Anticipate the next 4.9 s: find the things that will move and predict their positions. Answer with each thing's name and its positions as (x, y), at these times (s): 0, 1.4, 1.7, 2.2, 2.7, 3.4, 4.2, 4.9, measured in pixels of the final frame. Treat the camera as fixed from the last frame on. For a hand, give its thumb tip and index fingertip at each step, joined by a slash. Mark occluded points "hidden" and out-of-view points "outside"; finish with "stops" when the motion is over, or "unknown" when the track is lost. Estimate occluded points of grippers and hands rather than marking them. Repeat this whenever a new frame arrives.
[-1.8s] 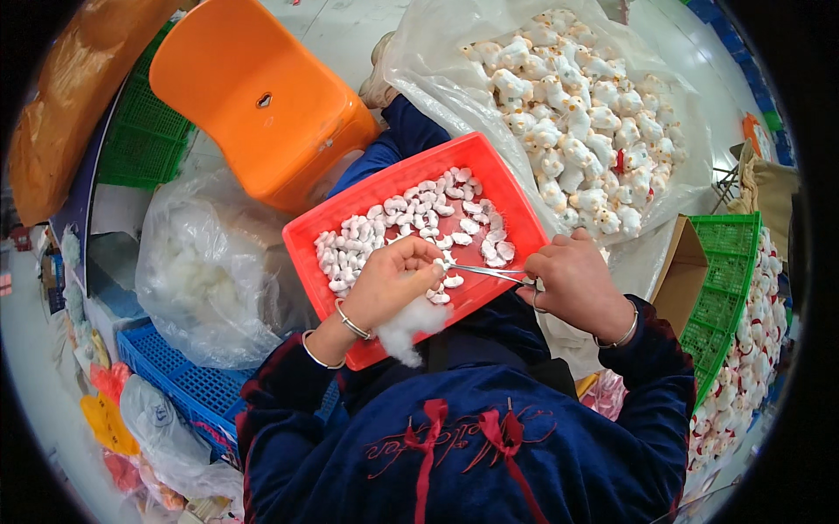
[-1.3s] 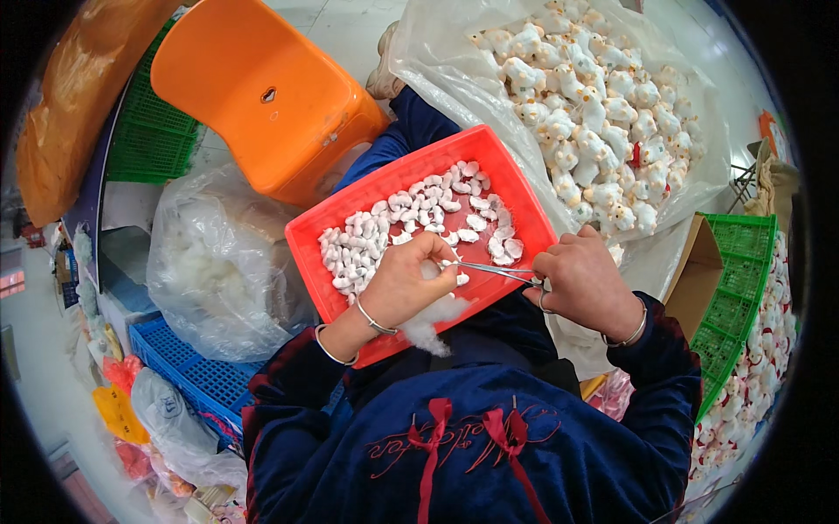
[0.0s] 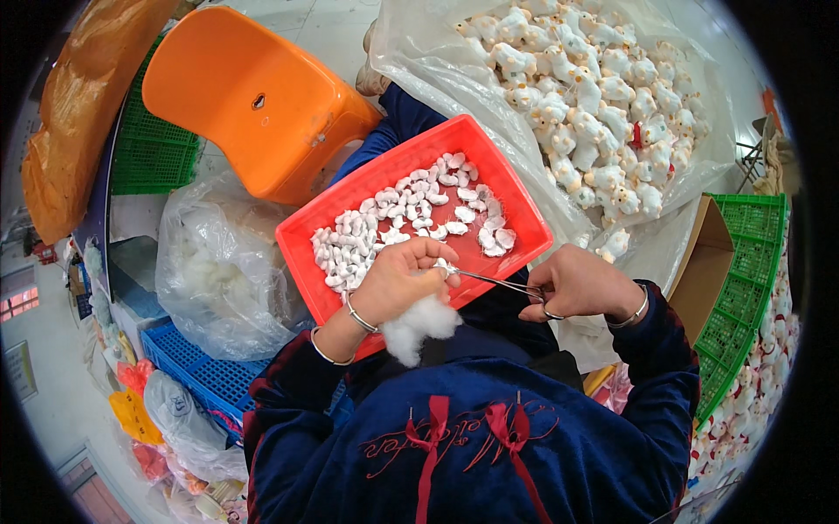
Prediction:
metal forceps: (501, 283) (510, 282) (523, 277) (515, 276) (495, 269) (489, 273) (473, 265) (463, 257)
wad of white stuffing: (419, 326) (421, 321) (407, 325) (414, 328) (408, 310) (407, 317) (431, 296) (428, 289)
small white fabric piece: (443, 267) (451, 270) (467, 264) (459, 272) (440, 250) (441, 256) (436, 243) (421, 226)
left hand: (443, 275)/(453, 264) (423, 264)/(428, 259) (432, 262)/(449, 244) (454, 278)/(452, 281) (433, 255)/(441, 249) (430, 251)/(445, 255) (431, 243)/(426, 236) (419, 236)/(420, 226)
right hand: (527, 318)/(548, 305) (535, 317)/(553, 306) (543, 318)/(559, 306) (542, 315)/(553, 296) (510, 318)/(515, 290) (506, 314)/(508, 281) (477, 308)/(514, 286) (478, 307)/(500, 284)

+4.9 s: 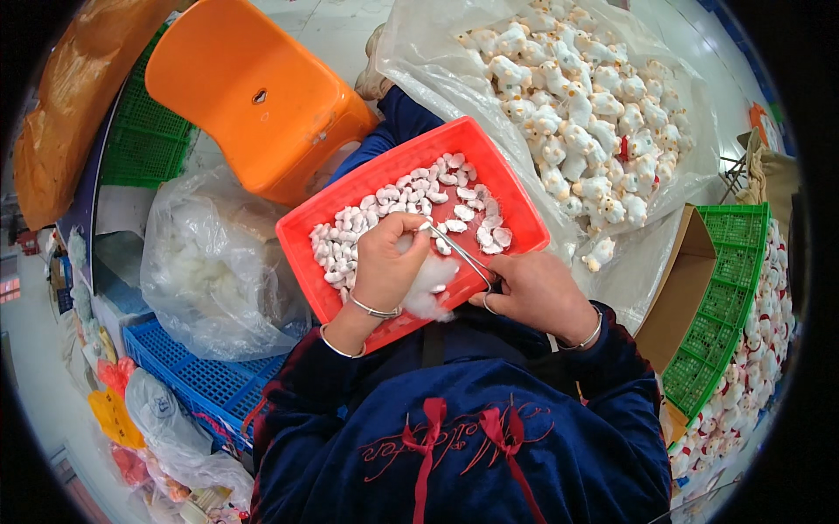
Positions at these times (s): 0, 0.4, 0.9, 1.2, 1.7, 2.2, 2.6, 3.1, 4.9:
metal forceps: (464, 255) (466, 255) (471, 259) (464, 268) (447, 260) (438, 264) (441, 261) (451, 293) (472, 251)
wad of white stuffing: (430, 286) (420, 289) (416, 289) (413, 290) (423, 292) (425, 299) (419, 292) (400, 274) (414, 264)
small white fabric piece: (425, 224) (421, 226) (423, 228) (424, 226) (424, 226) (421, 229) (419, 225) (384, 207) hidden
left hand: (423, 234)/(423, 224) (421, 230)/(422, 221) (420, 228)/(425, 224) (417, 224)/(424, 221) (418, 228)/(421, 227) (416, 234)/(418, 231) (410, 232)/(417, 215) (378, 212)/(385, 202) (409, 240)/(418, 234)
right hand: (479, 304)/(499, 282) (477, 304)/(496, 278) (487, 316)/(508, 289) (475, 320)/(495, 301) (447, 313)/(459, 294) (433, 321)/(440, 301) (440, 315)/(453, 300) (462, 322)/(465, 276) (499, 281)/(493, 251)

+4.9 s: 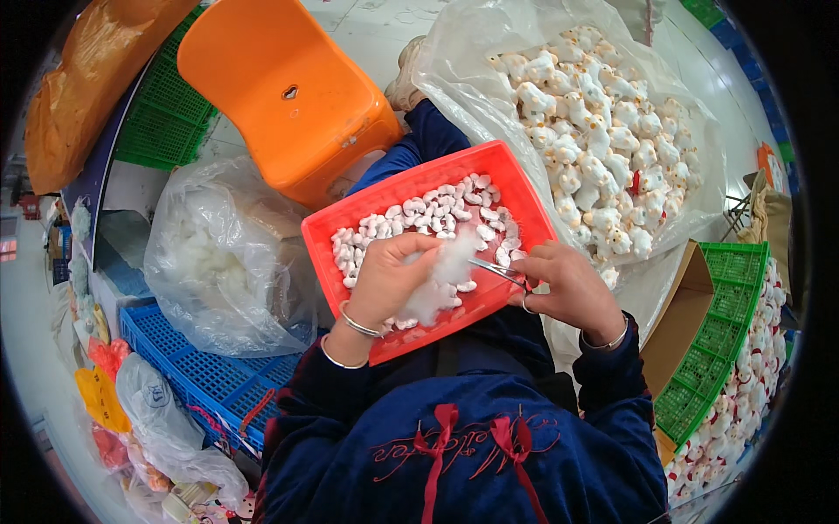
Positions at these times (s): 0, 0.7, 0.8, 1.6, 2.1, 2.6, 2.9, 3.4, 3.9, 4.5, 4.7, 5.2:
metal forceps: (496, 270) (498, 283) (499, 283) (511, 258) (500, 277) (501, 275) (499, 271) (495, 266) (488, 279) (488, 278) (487, 278) (482, 275)
wad of white stuffing: (439, 278) (442, 292) (440, 291) (436, 278) (440, 288) (433, 286) (428, 303) (426, 287) (433, 310) stops
left hand: (437, 253)/(445, 248) (440, 268)/(444, 262) (442, 268)/(446, 262) (436, 264)/(436, 259) (442, 270)/(447, 265) (437, 266)/(437, 260) (440, 259)/(442, 258) (428, 254)/(432, 251) (441, 266)/(444, 262) (443, 268)/(451, 261) (442, 264)/(445, 261) (437, 256)/(442, 253)
right hand: (518, 300)/(515, 272) (522, 315)/(514, 283) (523, 315)/(515, 281) (541, 308)/(540, 258) (528, 307)/(524, 277) (539, 309)/(534, 261) (538, 298)/(536, 274) (530, 298)/(527, 255) (522, 311)/(516, 274) (522, 313)/(521, 283) (521, 316)/(515, 280) (520, 306)/(517, 283)

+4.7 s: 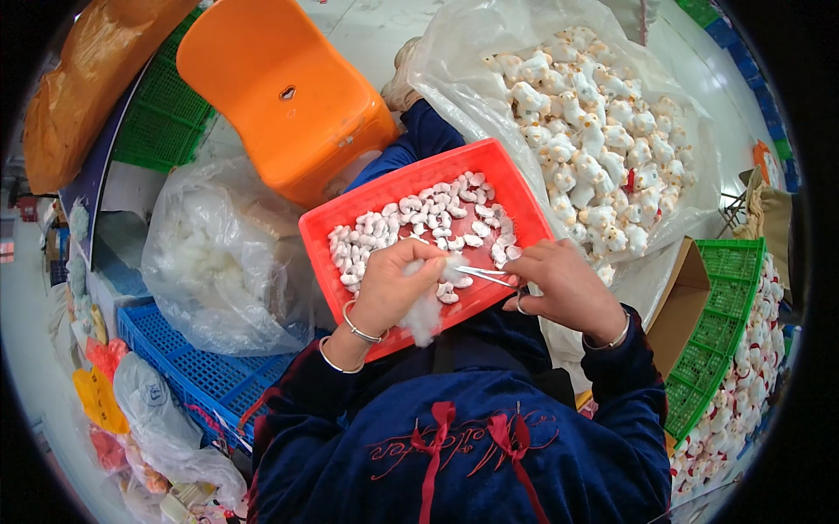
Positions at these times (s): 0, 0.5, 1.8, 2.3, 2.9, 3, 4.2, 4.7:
metal forceps: (482, 274) (477, 270) (477, 265) (483, 261) (477, 273) (477, 273) (444, 286) (463, 258)
wad of white stuffing: (425, 308) (425, 305) (418, 308) (414, 305) (425, 314) (422, 315) (429, 286) (414, 291)
left hand: (438, 260)/(440, 257) (433, 252)/(437, 249) (424, 250)/(427, 253) (420, 250)/(425, 250) (437, 257)/(440, 255) (435, 259)/(439, 257) (423, 244)/(422, 234) (414, 240)/(413, 237)
right hand: (517, 311)/(510, 275) (516, 301)/(512, 278) (516, 296)/(508, 254) (515, 299)/(510, 250) (512, 310)/(504, 278) (511, 309)/(505, 270) (432, 325)/(434, 315) (477, 305)/(485, 270)

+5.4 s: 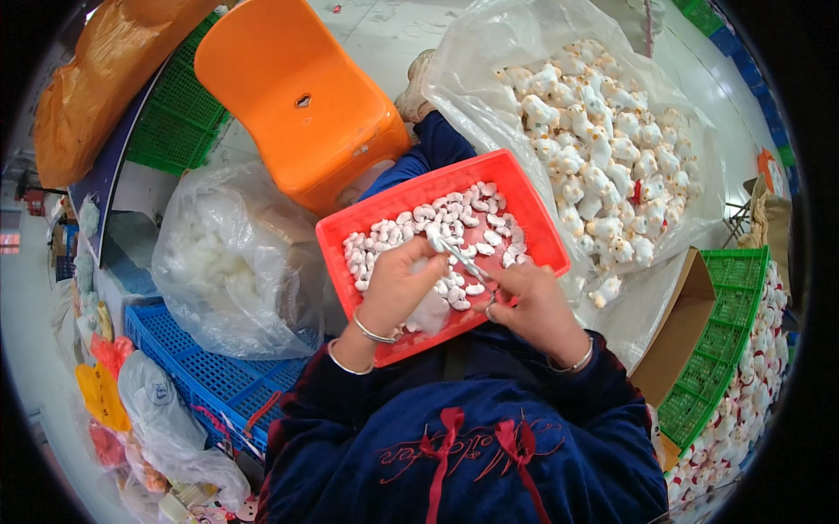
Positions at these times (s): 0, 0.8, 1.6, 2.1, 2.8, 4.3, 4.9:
metal forceps: (467, 265) (484, 268) (478, 270) (490, 231) (509, 218) (480, 273) (472, 275)
small white fabric piece: (434, 238) (442, 257) (440, 252) (457, 270) (466, 265) (430, 260) (426, 262)
left hand: (443, 264)/(445, 260) (440, 262)/(445, 249) (443, 254)/(445, 253) (450, 267)/(458, 262) (452, 279)/(456, 272) (422, 262)/(438, 252) (419, 253)/(435, 245)
right hand: (487, 308)/(487, 282) (520, 311)/(519, 263) (515, 304)/(510, 275) (471, 280)/(475, 266) (477, 265)/(479, 254) (517, 302)/(502, 272) (505, 309)/(500, 281)

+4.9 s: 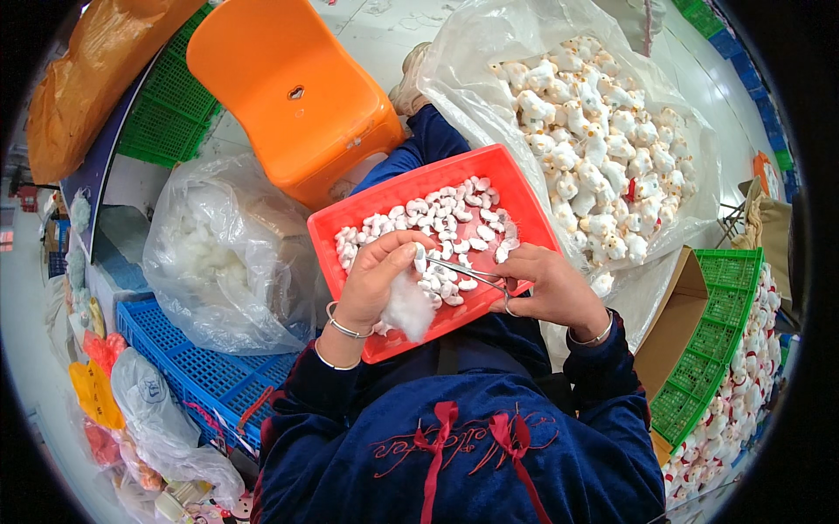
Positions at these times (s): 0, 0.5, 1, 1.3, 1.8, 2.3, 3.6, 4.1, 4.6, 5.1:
metal forceps: (465, 271) (464, 266) (484, 262) (504, 252) (499, 252) (497, 246) (479, 273) (474, 277) (475, 281) (480, 286)
wad of white stuffing: (408, 308) (414, 306) (401, 310) (389, 312) (396, 307) (402, 307) (415, 314) (416, 315) (422, 321) (418, 322)
small white fabric piece: hidden hidden hidden hidden hidden hidden (434, 258) (435, 260) (444, 267) (448, 271)
left hand: (413, 248)/(429, 241) (425, 253)/(430, 233) (413, 253)/(418, 236) (396, 253)/(404, 260) (402, 250)/(410, 259) (413, 252)/(421, 258) (421, 256)/(428, 255) (420, 255)/(430, 260) (431, 261)/(441, 265) (432, 265)/(441, 270)
right hand: (499, 306)/(494, 278) (488, 303)/(491, 276) (506, 298)/(503, 271) (537, 264)/(539, 255) (532, 254)/(536, 253) (532, 247)/(533, 248) (520, 308)/(512, 283) (514, 311)/(507, 285) (505, 319)/(507, 295) (500, 328)/(512, 302)

